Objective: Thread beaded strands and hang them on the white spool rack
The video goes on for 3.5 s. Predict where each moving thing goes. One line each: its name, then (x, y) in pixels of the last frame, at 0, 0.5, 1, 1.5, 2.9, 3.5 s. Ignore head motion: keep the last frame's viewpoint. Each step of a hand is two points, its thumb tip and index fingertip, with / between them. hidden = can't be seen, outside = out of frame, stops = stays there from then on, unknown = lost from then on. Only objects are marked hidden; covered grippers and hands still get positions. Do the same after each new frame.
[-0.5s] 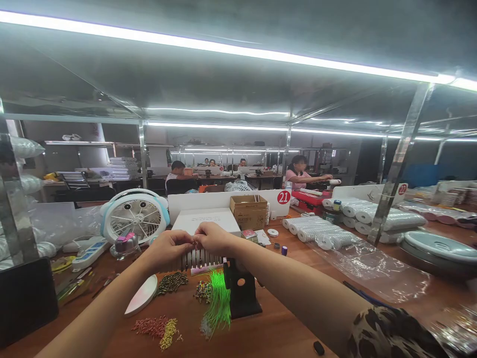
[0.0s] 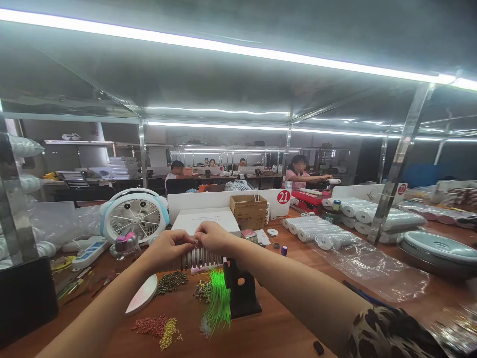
left hand: (195, 244)/(194, 247) (195, 245)/(196, 246) (195, 244)/(195, 246) (196, 244)/(195, 247) (188, 236)/(190, 238) (186, 238)/(189, 239)
right hand: (198, 237)/(196, 242) (195, 241)/(196, 243) (195, 239)/(196, 240) (194, 242)/(195, 245) (196, 259)/(190, 248) (196, 264)/(191, 256)

